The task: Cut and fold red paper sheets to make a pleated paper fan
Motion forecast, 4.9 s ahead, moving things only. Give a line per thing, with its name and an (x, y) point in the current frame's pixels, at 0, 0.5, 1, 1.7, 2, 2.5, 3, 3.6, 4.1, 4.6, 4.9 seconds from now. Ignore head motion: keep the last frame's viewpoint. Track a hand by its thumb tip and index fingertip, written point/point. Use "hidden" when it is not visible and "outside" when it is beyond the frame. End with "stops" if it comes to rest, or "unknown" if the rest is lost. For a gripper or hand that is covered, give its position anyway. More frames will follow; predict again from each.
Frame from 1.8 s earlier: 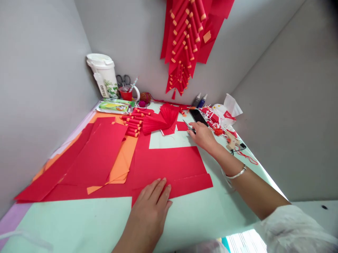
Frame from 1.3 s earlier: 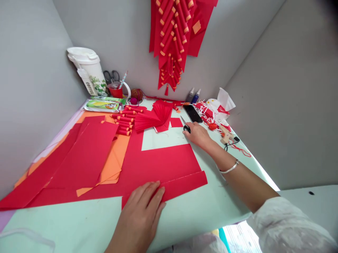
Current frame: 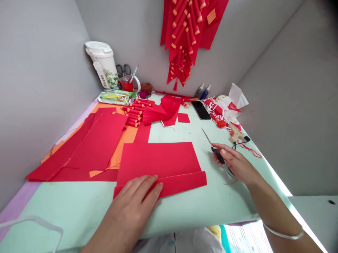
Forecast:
black-handled scissors: (214, 148) (205, 171) (183, 186) (190, 186) (199, 187) (221, 176) (217, 178) (214, 179) stops
rectangular red paper sheet: (158, 163) (151, 164) stops
long red paper strip: (163, 186) (154, 187) (153, 188) stops
left hand: (153, 201)/(162, 188) (171, 198)/(171, 186) (189, 186)/(191, 206) (194, 189)/(195, 205) (204, 195)/(206, 210) (178, 183)/(180, 174) (177, 183)/(179, 175) (175, 186)/(184, 178) (178, 193)/(187, 180) (190, 211)/(189, 180) (189, 211)/(188, 180)
right hand: (219, 150)/(212, 146) (211, 179)/(205, 165) (197, 199)/(191, 182) (203, 209)/(201, 195) (202, 205)/(199, 187) (228, 185)/(222, 178) (225, 187)/(218, 181) (221, 193)/(214, 180) (223, 194)/(213, 183) stops

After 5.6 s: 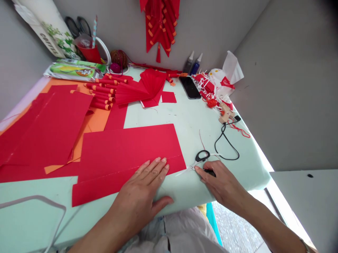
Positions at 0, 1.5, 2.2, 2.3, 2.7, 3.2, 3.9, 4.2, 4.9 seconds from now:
rectangular red paper sheet: (130, 151) (131, 152) (132, 151) (133, 151) (133, 151) (133, 151) (135, 151) (139, 150) (139, 150)
left hand: (170, 197)/(170, 168) (170, 197)/(171, 167) (172, 193)/(171, 163) (172, 194)/(171, 163) (172, 193)/(172, 163) (170, 192)/(169, 161) (167, 202)/(165, 168) (173, 198)/(168, 163) (172, 197)/(168, 163)
right hand: (207, 180)/(195, 169) (206, 188)/(194, 175) (199, 181)/(188, 171) (200, 182)/(189, 171) (201, 184)/(189, 173) (199, 184)/(192, 175) (199, 183)/(193, 170) (201, 178)/(193, 166) (201, 182)/(193, 170)

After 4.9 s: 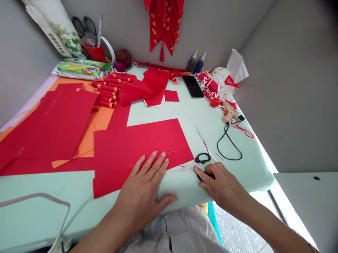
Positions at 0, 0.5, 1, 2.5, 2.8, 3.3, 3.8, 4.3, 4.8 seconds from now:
black-handled scissors: (193, 167) (190, 167) (191, 167) (184, 171) (183, 170) (186, 169) (182, 172) (171, 172) (174, 175)
rectangular red paper sheet: (140, 147) (140, 146) (143, 146) (148, 147) (147, 146) (153, 145) stops
long red paper strip: (130, 172) (130, 171) (132, 171) (140, 169) (156, 164) (161, 164) stops
left hand: (173, 194)/(169, 161) (172, 194)/(169, 161) (175, 192)/(171, 159) (177, 193)/(174, 160) (158, 200)/(155, 165) (164, 198)/(160, 163) (165, 197)/(160, 163) (163, 196)/(160, 163) (159, 199)/(157, 166)
right hand: (202, 180)/(194, 168) (199, 182)/(191, 170) (200, 182)/(193, 169) (197, 183)/(184, 172) (193, 183)/(183, 171) (196, 182)/(185, 171) (195, 185)/(181, 174) (189, 190)/(172, 178) (181, 190)/(183, 179)

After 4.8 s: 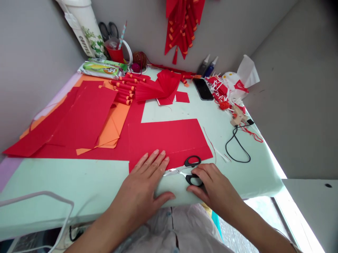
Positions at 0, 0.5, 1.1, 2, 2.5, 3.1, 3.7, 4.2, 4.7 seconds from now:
black-handled scissors: (183, 171) (186, 165) (183, 165) (182, 170) (185, 164) (181, 166) (173, 168) stops
rectangular red paper sheet: (166, 141) (174, 140) (174, 138) (175, 137) (178, 135) (180, 137) stops
long red paper strip: (172, 160) (178, 157) (179, 155) (179, 155) (184, 152) (183, 153) (186, 153) (184, 154) (187, 155)
left hand: (169, 191)/(169, 160) (172, 195)/(169, 160) (173, 193)/(170, 158) (168, 192)/(167, 159) (165, 188)/(164, 159) (165, 187)/(164, 158) (165, 188)/(164, 160) (159, 184)/(157, 155) (157, 185)/(157, 157)
right hand: (190, 185)/(192, 175) (195, 179)/(188, 169) (194, 180)/(185, 169) (191, 184)/(183, 172) (194, 177)/(186, 166) (189, 180)/(181, 167) (185, 184)/(175, 170) (183, 188)/(180, 172) (182, 186)/(173, 172)

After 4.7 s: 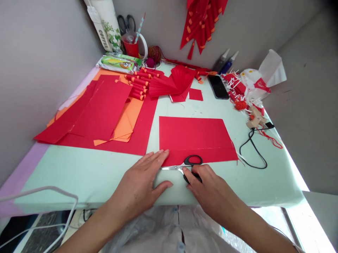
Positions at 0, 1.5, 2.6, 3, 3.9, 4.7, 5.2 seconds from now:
black-handled scissors: (182, 167) (180, 171) (178, 171) (178, 171) (226, 153) (199, 128) (197, 127)
rectangular red paper sheet: (195, 137) (200, 142) stops
long red paper strip: (199, 154) (202, 162) (201, 160) (201, 160) (194, 157) (182, 171) (206, 110)
left hand: (168, 181)/(168, 153) (169, 181)/(168, 153) (170, 182)/(168, 154) (169, 182)/(168, 154) (174, 166)/(169, 149) (151, 181)/(147, 177) (140, 152)/(144, 132)
right hand: (192, 184)/(183, 169) (191, 189)/(180, 173) (190, 191)/(178, 173) (191, 190)/(178, 174) (232, 172)/(225, 157) (213, 131)/(204, 126) (226, 139)/(219, 142)

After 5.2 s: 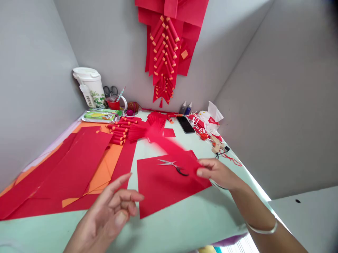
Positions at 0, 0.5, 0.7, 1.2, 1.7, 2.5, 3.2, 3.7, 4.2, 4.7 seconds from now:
black-handled scissors: (174, 164) (174, 164) (174, 164) (174, 164) (181, 159) (197, 137) (188, 139) (186, 145) (182, 145) (182, 153)
rectangular red paper sheet: (169, 181) (169, 181) (169, 181) (173, 180) (173, 180) (159, 139) (151, 130) (156, 133) (139, 125) (129, 124)
long red paper strip: (176, 151) (181, 130) (182, 134) stops
left hand: (122, 203)/(126, 180) (172, 189)/(172, 173) (167, 171)/(169, 164) (164, 171)/(159, 157) (164, 172)/(155, 158) (150, 144)/(150, 142) (143, 147)/(143, 140) (147, 144)/(148, 138) (132, 131)/(132, 128) (122, 129)/(122, 124)
right hand: (194, 172)/(192, 175) (184, 134)/(184, 135) (187, 135)/(187, 133) (183, 169)/(174, 160) (186, 166)/(180, 159) (200, 143)/(196, 142) (192, 148)/(185, 141) (181, 156)/(179, 148) (192, 147)/(179, 145) (182, 164)/(175, 153)

